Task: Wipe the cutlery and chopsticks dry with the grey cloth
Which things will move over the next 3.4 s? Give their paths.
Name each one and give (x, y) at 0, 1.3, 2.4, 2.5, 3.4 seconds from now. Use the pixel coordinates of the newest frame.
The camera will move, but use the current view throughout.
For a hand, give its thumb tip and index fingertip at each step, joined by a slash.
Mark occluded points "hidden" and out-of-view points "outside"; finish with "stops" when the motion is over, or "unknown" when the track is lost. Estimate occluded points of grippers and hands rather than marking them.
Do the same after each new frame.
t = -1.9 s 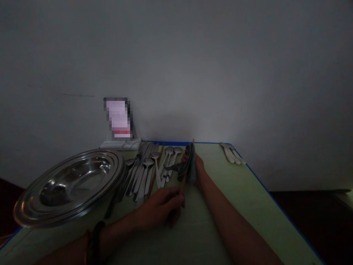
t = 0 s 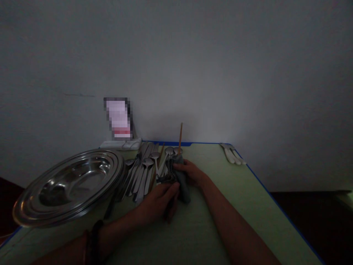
brown wooden chopstick: (178, 166) (178, 169) (180, 176) stops
left hand: (180, 184)/(176, 203) (180, 183)/(180, 202) (184, 194)/(179, 208) (185, 197)/(178, 212) (180, 186)/(181, 183)
right hand: (172, 166)/(170, 166) (172, 161)/(171, 166) (179, 152)/(176, 157) (182, 149)/(178, 155) unknown

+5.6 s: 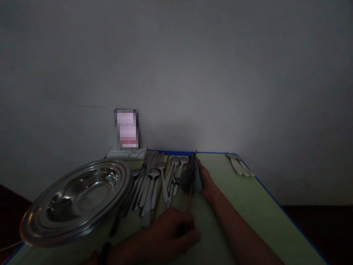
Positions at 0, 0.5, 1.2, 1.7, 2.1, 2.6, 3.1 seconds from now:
grey cloth: hidden (202, 171) (199, 174) (192, 182) (193, 177) (194, 173) (190, 180)
brown wooden chopstick: (191, 191) (192, 196) (198, 203) (192, 189) (196, 190) (195, 185) (193, 191)
left hand: (197, 235)/(188, 246) (198, 228)/(195, 242) outside/(205, 258) (198, 236)/(199, 229) (200, 257)/(199, 251) (199, 237)/(200, 238) (201, 223)/(200, 239)

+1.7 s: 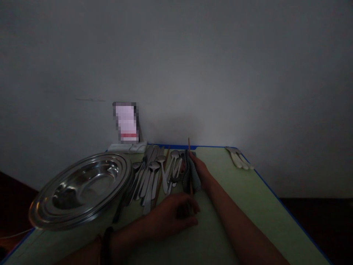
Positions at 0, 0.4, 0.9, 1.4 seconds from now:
grey cloth: (191, 174) (192, 170) (193, 165) (189, 172)
left hand: (196, 223)/(197, 217) (197, 241)/(196, 236) (197, 224)/(197, 225) (199, 212)/(197, 225)

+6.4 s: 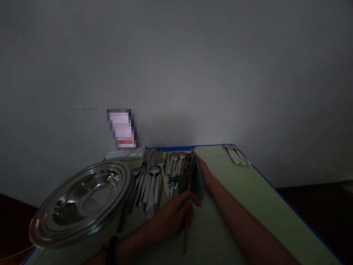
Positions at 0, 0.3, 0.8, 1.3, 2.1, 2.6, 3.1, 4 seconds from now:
grey cloth: (192, 178) (189, 179) (181, 175) (186, 174) (181, 176) (183, 172) (190, 172) (198, 165)
brown wooden chopstick: (188, 197) (186, 193) (184, 184) (185, 184) (182, 183) (184, 182) (185, 181) (194, 193)
left hand: (191, 200)/(198, 206) (190, 198)/(196, 204) (196, 208)/(196, 214) (194, 206)/(187, 224) (194, 204)/(189, 222) (195, 208)/(190, 225) (196, 208)/(190, 226) (200, 257)/(190, 249)
right hand: (191, 151)/(187, 157) (191, 155)/(181, 155) (184, 157)/(179, 156) (186, 152)/(183, 154) (182, 160)/(178, 160) (186, 153)/(182, 157) (188, 153)/(183, 160) (197, 149)/(198, 156)

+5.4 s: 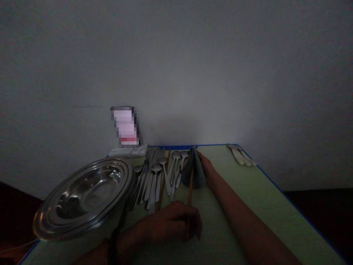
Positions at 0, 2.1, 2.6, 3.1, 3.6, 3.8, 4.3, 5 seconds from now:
brown wooden chopstick: (191, 188) (196, 188) (197, 189) (196, 188) (196, 186) (196, 188) (196, 188) (193, 181)
left hand: (190, 234)/(199, 242) (207, 248)/(209, 241) (207, 248)/(210, 241) (207, 248)/(209, 244) (202, 241)/(208, 241) (196, 238)/(209, 241) (196, 238)/(205, 244) (197, 207)/(200, 215)

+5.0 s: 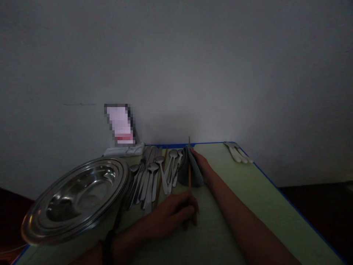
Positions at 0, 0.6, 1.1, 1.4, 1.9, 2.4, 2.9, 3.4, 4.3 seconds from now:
grey cloth: (190, 168) (190, 168) (190, 168) (190, 168) (190, 168) (190, 168) (197, 161) (201, 160) hidden
brown wooden chopstick: (190, 180) (191, 182) (191, 182) (191, 182) (191, 182) (191, 183) (196, 190) (196, 192) (189, 176)
left hand: (194, 207)/(196, 215) (189, 227)/(199, 229) (191, 224)/(199, 228) (190, 224)/(200, 229) (190, 224)/(200, 228) (189, 224)/(200, 228) (189, 243)/(192, 247) (186, 263)/(176, 257) (194, 214)/(192, 222)
right hand: (189, 149)/(184, 153) (188, 149)/(183, 154) (189, 149)/(184, 153) (189, 149)/(183, 153) (188, 149)/(183, 153) (188, 149)/(183, 152) (200, 147)/(198, 149) (204, 146)/(202, 149) unknown

